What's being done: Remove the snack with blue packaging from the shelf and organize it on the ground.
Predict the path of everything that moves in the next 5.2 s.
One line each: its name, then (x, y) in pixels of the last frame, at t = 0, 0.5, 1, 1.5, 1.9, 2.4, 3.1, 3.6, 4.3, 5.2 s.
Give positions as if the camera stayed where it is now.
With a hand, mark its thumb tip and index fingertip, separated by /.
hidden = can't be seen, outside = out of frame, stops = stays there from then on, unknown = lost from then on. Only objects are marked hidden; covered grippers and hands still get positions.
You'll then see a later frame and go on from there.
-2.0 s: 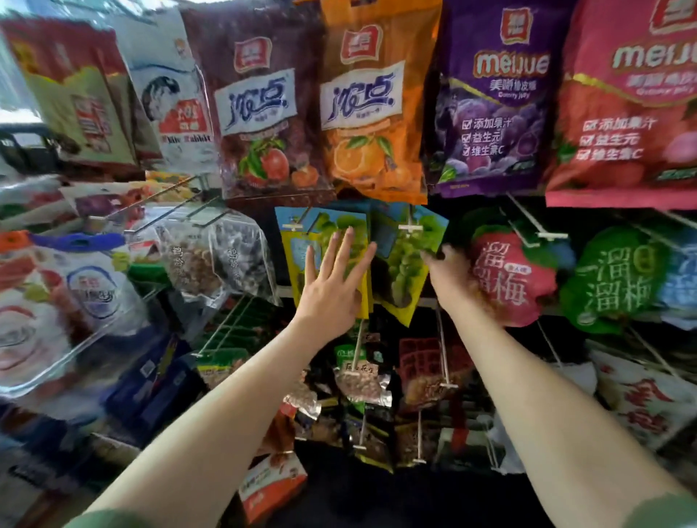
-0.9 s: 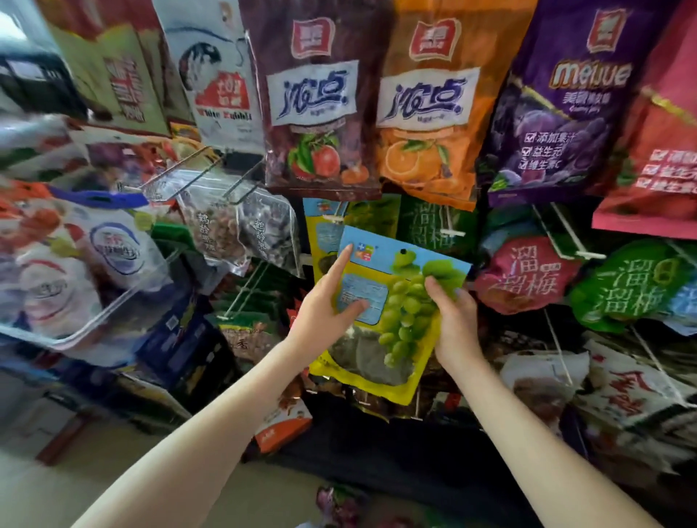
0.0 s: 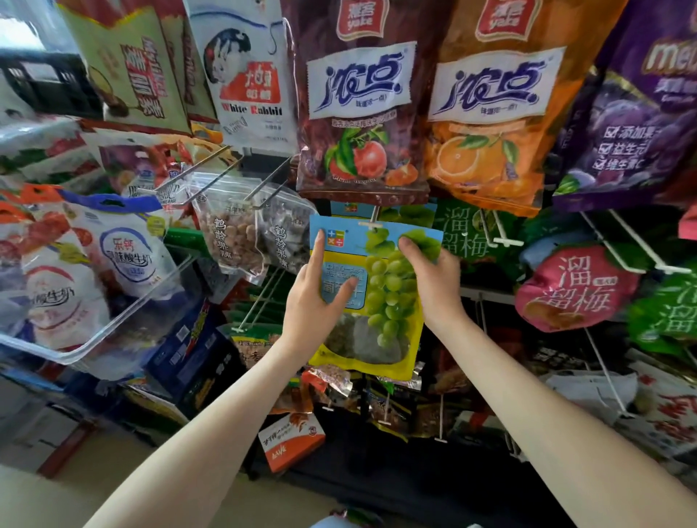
yellow and blue raisin bag: (370, 297) (373, 252) stops
dark green plum pouch: (470, 231) (470, 231) (468, 231) (471, 237) (477, 233) (469, 230) (469, 230) (464, 233) (450, 244) (450, 244)
pink plum pouch: (575, 285) (575, 285) (575, 285) (575, 285) (575, 285) (575, 285) (575, 285) (575, 285) (582, 285) (691, 392)
left hand: (352, 279)/(318, 231) (402, 275)/(391, 225) (422, 265)/(404, 220) (467, 313)/(482, 260) (488, 307)/(515, 266) (450, 290)/(471, 246) (430, 267)/(434, 230) (441, 273)/(443, 236) (574, 272)/(552, 249) (682, 331)/(653, 337)
right hand: (401, 240)/(397, 244) (416, 222)/(431, 229) (452, 259)/(515, 239) (478, 288)/(482, 267) (508, 315)/(530, 282) (470, 266)/(504, 243) (455, 263)/(505, 257) (471, 269)/(471, 264) (613, 307)/(601, 300) outside

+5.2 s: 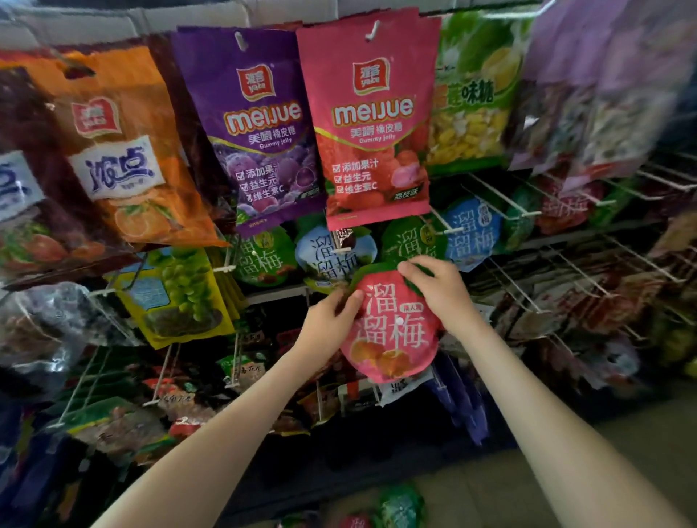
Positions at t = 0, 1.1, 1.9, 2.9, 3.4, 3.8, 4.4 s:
pink plum pouch: (390, 324) (337, 527) outside hidden hidden (343, 522) (343, 522)
light blue prune pouch: (335, 256) hidden hidden (336, 255) (344, 260) (350, 305) (389, 328)
left hand: (362, 289)/(361, 296) (293, 527)/(290, 524) outside (322, 276)/(300, 237) (316, 255)/(311, 246) (310, 269)/(307, 257) (363, 277)/(363, 285)
right hand: (399, 260)/(395, 269) (318, 482)/(320, 489) (334, 527)/(328, 501) (360, 269)/(369, 228) (373, 262)/(372, 218) (366, 265)/(368, 237) (402, 259)/(397, 256)

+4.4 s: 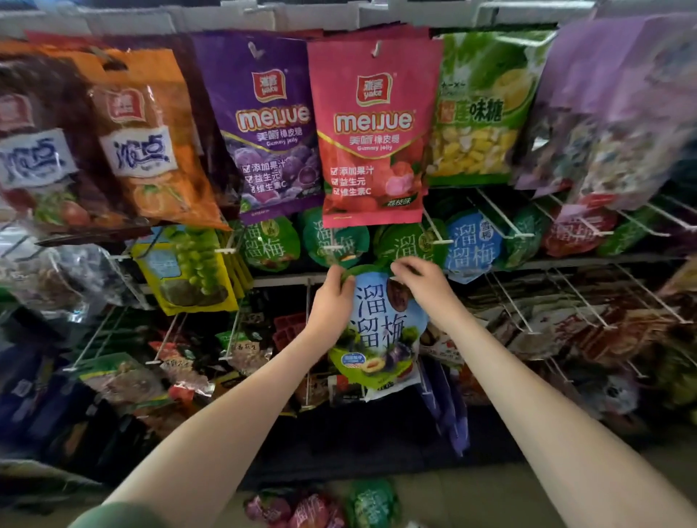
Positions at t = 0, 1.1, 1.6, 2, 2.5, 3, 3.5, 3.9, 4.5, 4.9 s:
light blue prune pouch: (376, 327) (284, 309) (294, 304) (326, 313) (331, 312) (287, 308) (295, 303) (317, 322) (312, 341) (299, 349)
teal green plum pouch: (335, 240) (326, 240) (332, 243) (342, 242) (342, 242) (332, 236) (328, 242) (340, 275) (328, 286) (321, 299)
left hand: (352, 276)/(351, 282) (252, 274)/(249, 271) (265, 265)/(264, 266) (302, 272)/(303, 269) (297, 274)/(299, 276) (247, 280)/(252, 280) (255, 272)/(254, 269) (287, 286)/(287, 291) (291, 289)/(293, 299) (284, 297)/(282, 309)
right hand: (391, 263)/(389, 259) (327, 262)/(331, 250) (321, 278)/(331, 250) (364, 298)/(360, 274) (365, 284)/(372, 254) (333, 242)/(368, 229) (347, 247)/(352, 242) (366, 277)/(363, 268) (347, 285)/(344, 267) (336, 269)/(328, 266)

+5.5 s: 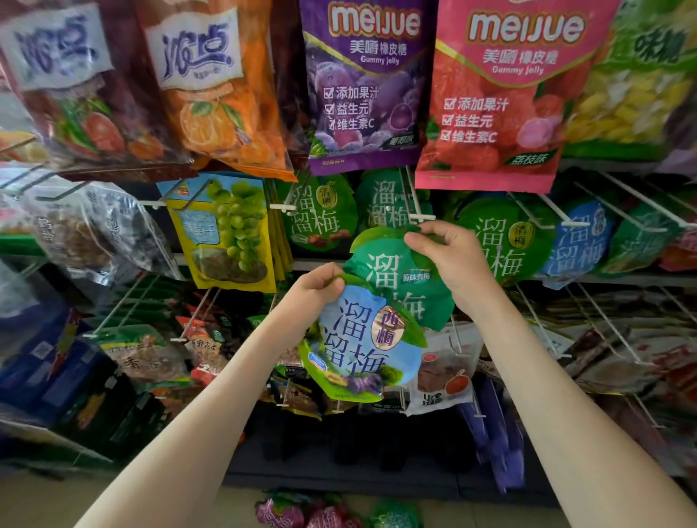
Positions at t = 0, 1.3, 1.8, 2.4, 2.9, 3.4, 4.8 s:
light blue prune pouch: (362, 341) (341, 295) (350, 295) (508, 326) (616, 350) outside (603, 292)
teal green plum pouch: (399, 278) (387, 216) (384, 218) (408, 226) stops
dark green plum pouch: (504, 238) (504, 238) (504, 238) (504, 238) (502, 250) (591, 277) (528, 259)
bright blue plum pouch: hidden hidden hidden hidden hidden (599, 214) (517, 240)
left hand: (347, 280)/(344, 291) (329, 257)/(332, 254) (323, 265)/(325, 259) (417, 285)/(429, 295) (460, 295)/(476, 310) (497, 293)/(532, 308) (464, 262)/(485, 267)
right hand: (402, 236)/(404, 238) (397, 215)/(441, 204) (384, 239)/(406, 228) (530, 260)/(571, 214) (538, 235)/(530, 231) (607, 272)/(621, 283) (535, 221)/(524, 210)

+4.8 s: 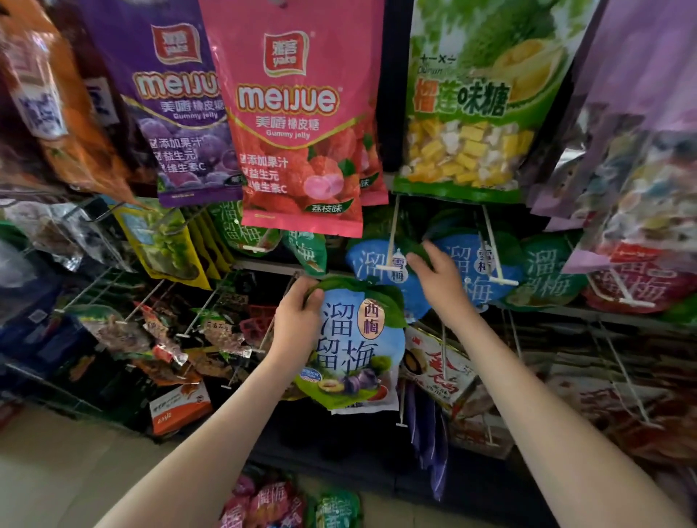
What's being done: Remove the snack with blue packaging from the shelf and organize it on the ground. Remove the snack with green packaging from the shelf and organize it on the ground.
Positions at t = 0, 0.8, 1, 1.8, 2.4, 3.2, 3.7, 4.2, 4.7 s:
light blue prune pouch: (351, 341) (351, 366) (337, 380) outside outside outside hidden hidden hidden
dark green plum pouch: (376, 292) (378, 310) (368, 314) (283, 518) outside outside hidden hidden hidden
bright blue plum pouch: (390, 270) (389, 302) (386, 322) (254, 525) (302, 513) outside stops
left hand: (319, 288)/(328, 296) (327, 293)/(326, 306) (315, 302)/(314, 317) outside/(204, 507) outside (355, 383)/(347, 340) (391, 310)/(392, 254) (375, 294)/(377, 250) (369, 300)/(378, 254)
right hand: (407, 253)/(413, 239) (408, 280)/(401, 283) (391, 300)/(384, 298) (243, 498)/(243, 493) (299, 521)/(296, 498) (369, 355)/(366, 335) (400, 281)/(429, 229) (407, 252)/(424, 201) (408, 241)/(410, 215)

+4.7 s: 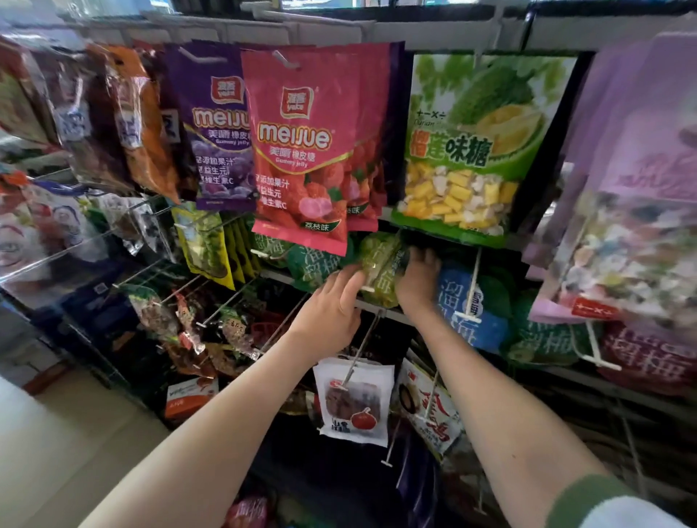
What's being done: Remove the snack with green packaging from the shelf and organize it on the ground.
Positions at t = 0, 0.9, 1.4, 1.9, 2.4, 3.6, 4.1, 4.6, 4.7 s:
lime green tea plum pouch: (383, 269) (362, 346) (293, 355) (229, 326) (273, 325) (358, 321) (387, 286) (395, 270) (395, 269)
left hand: (353, 318)/(364, 275) (344, 314)/(325, 300) (263, 305)/(264, 294) (201, 275)/(205, 275) (238, 280)/(242, 274) (330, 284)/(335, 292) (365, 278)/(361, 264) (375, 280)/(359, 251) (376, 277)/(361, 246)
right hand: (407, 273)/(414, 249) (396, 311)/(388, 300) (306, 301)/(307, 299) (233, 270)/(232, 277) (277, 275)/(280, 275) (378, 279)/(374, 293) (392, 263)/(419, 259) (382, 287)/(398, 256) (380, 282)/(397, 249)

